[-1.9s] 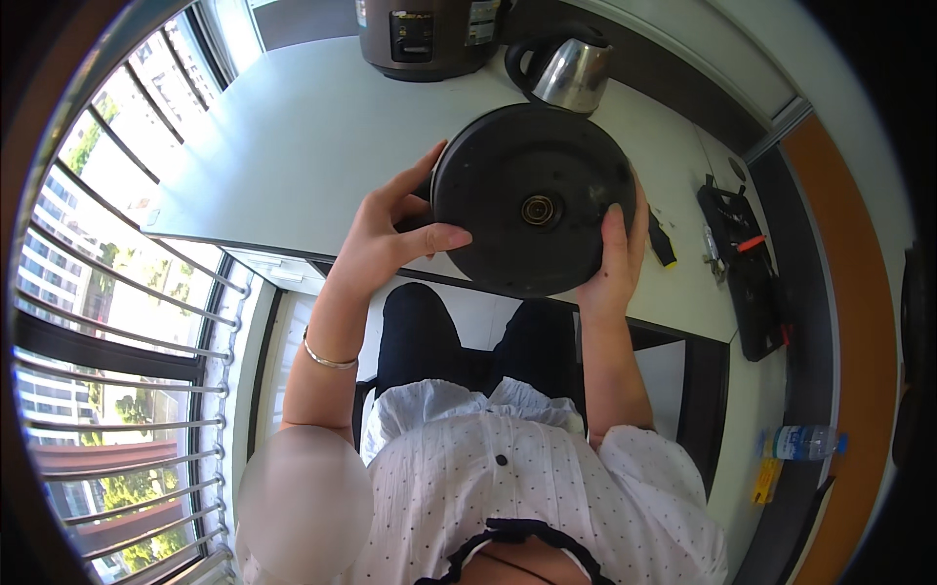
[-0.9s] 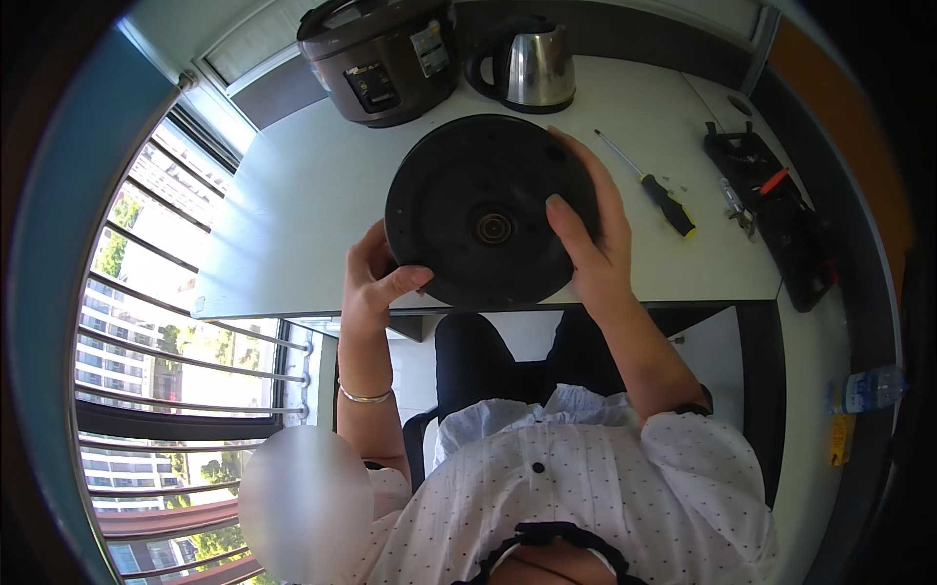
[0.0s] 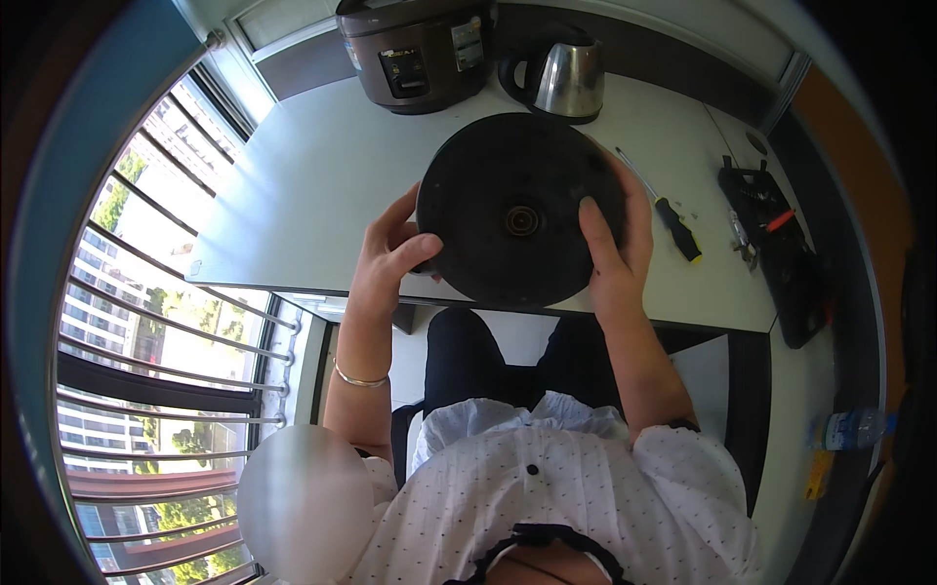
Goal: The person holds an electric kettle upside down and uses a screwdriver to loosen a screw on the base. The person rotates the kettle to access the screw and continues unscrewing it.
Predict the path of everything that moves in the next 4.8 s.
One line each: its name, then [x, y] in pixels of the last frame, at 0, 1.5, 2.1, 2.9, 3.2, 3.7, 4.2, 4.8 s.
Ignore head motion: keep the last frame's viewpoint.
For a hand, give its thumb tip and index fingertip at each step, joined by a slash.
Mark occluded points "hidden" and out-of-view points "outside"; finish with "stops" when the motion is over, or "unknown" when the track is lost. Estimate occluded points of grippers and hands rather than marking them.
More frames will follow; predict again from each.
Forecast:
left hand: [446, 246]/[436, 182] [457, 230]/[444, 179] [442, 217]/[444, 178] [437, 211]/[445, 203] [444, 205]/[453, 195] [454, 208]/[449, 176] [447, 208]/[449, 175] [428, 202]/[448, 177]
right hand: [589, 205]/[599, 150] [560, 191]/[594, 127] [561, 189]/[586, 122] [558, 183]/[582, 122] [589, 166]/[589, 115] [596, 166]/[597, 118] [594, 173]/[598, 122] [569, 178]/[588, 126]

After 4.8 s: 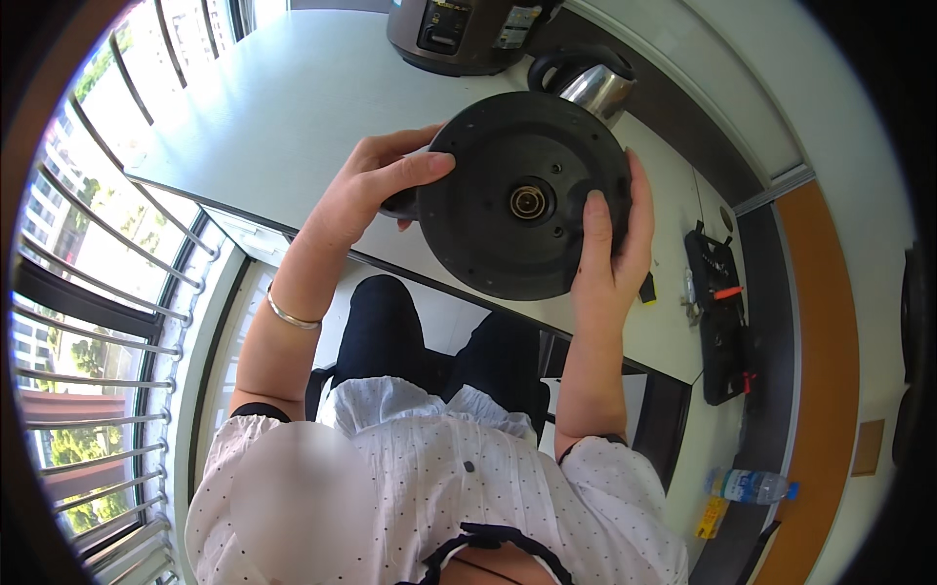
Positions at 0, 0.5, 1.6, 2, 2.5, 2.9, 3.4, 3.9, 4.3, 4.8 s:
left hand: [449, 162]/[460, 144] [456, 177]/[454, 140] [466, 182]/[457, 140] [463, 178]/[464, 141] [463, 174]/[465, 145] [468, 171]/[463, 142] [461, 165]/[455, 155] [438, 180]/[440, 169] [438, 180]/[439, 168] [466, 186]/[453, 135]
right hand: [595, 196]/[628, 156] [599, 189]/[625, 151] [565, 190]/[618, 147] [566, 188]/[619, 144] [566, 185]/[613, 143] [579, 174]/[614, 139] [605, 165]/[611, 133] [595, 160]/[601, 130] [599, 158]/[601, 126] [607, 158]/[610, 125]

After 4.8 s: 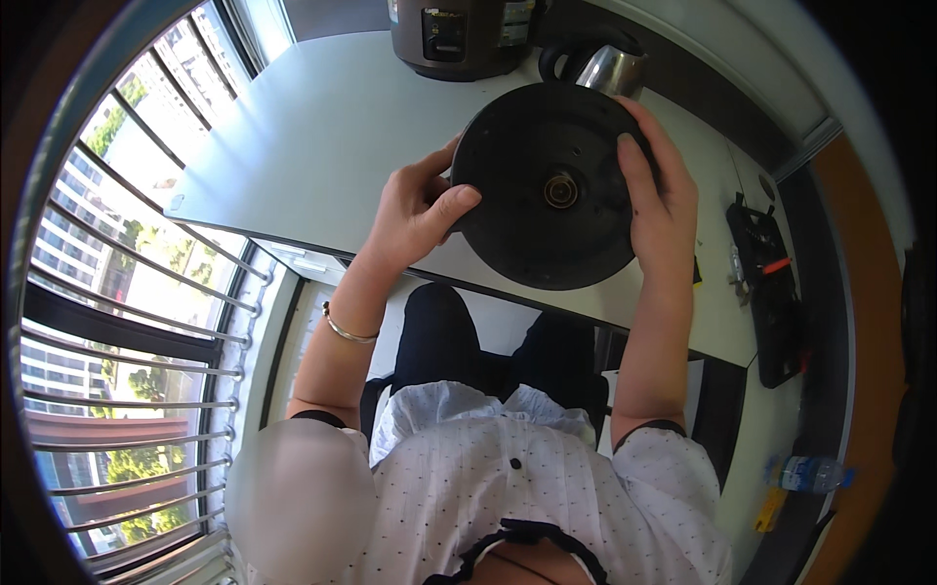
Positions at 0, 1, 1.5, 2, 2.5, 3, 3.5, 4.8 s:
left hand: [482, 191]/[470, 142] [482, 184]/[475, 139] [476, 211]/[469, 148] [471, 210]/[470, 146] [481, 217]/[476, 150] [476, 218]/[476, 146] [477, 222]/[468, 148] [500, 227]/[487, 156]
right hand: [619, 140]/[618, 106] [616, 138]/[613, 100] [611, 165]/[615, 121] [618, 165]/[618, 127] [620, 163]/[623, 122] [607, 160]/[616, 120] [601, 163]/[613, 125] [622, 168]/[618, 131]

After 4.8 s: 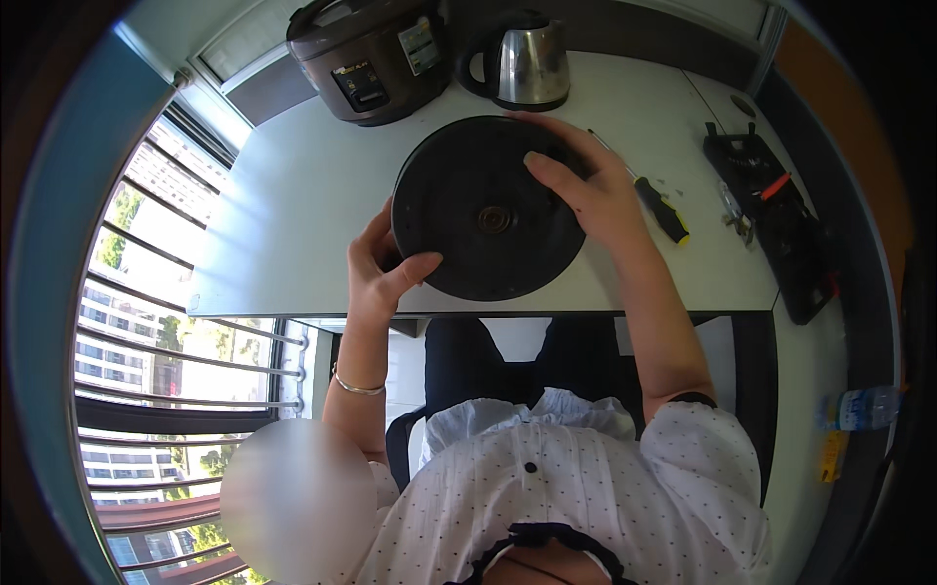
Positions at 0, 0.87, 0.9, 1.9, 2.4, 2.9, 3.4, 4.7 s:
electric kettle with round black base: [489, 209] [499, 199] [498, 198] [489, 192] [493, 193] [489, 197] [483, 197] [472, 197]
left hand: [437, 260]/[417, 194] [444, 247]/[414, 184] [445, 244]/[415, 183] [428, 234]/[408, 177] [445, 231]/[416, 182] [447, 233]/[420, 183] [438, 231]/[427, 193] [426, 228]/[416, 214]
right hand: [525, 161]/[518, 121] [551, 154]/[541, 122] [551, 150]/[541, 120] [540, 131]/[547, 118] [539, 137]/[548, 121] [536, 140]/[542, 119] [521, 191]/[533, 120] [618, 160]/[615, 135]

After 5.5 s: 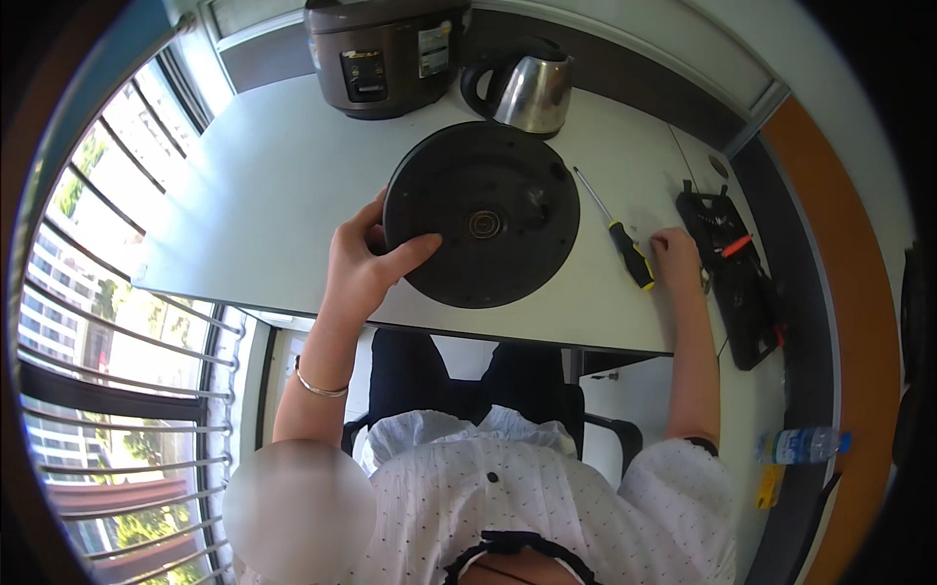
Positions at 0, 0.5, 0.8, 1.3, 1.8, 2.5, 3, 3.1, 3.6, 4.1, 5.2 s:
black and yellow screwdriver: [616, 230] [616, 230] [616, 230] [616, 230] [616, 230] [616, 230] [616, 230] [616, 230] [616, 230] [616, 229] [696, 292]
small silver screw: hidden [617, 204] [511, 193] [488, 192] [487, 192] [489, 185] stops
right hand: [656, 239]/[655, 237] [626, 206]/[623, 194] [530, 202]/[529, 191] [510, 197]/[513, 192] [508, 191]/[512, 188] [511, 183]/[516, 179] [517, 190]/[516, 177] [515, 191]/[516, 177] [520, 205]/[522, 185] [641, 256]/[621, 253] [724, 337]/[757, 311]

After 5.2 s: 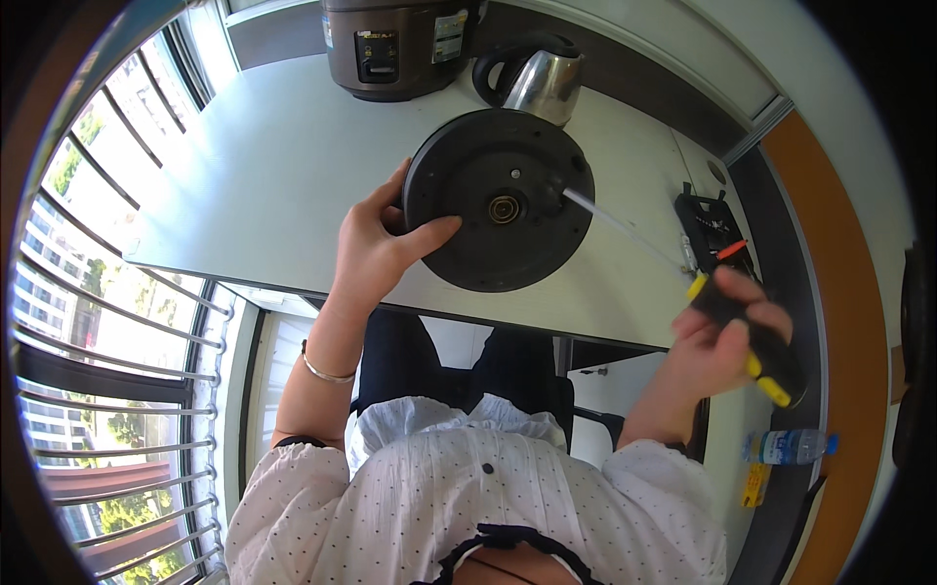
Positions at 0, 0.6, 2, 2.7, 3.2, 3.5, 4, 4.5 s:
black and yellow screwdriver: [700, 287] [668, 298] [630, 302] [662, 274] [670, 256] [660, 258] stops
right hand: [727, 329]/[757, 308] [682, 370]/[727, 330] [609, 357]/[661, 367] [671, 323]/[726, 295] [676, 305]/[732, 261] [655, 287]/[724, 250] [680, 318]/[710, 244] [631, 315]/[696, 262]

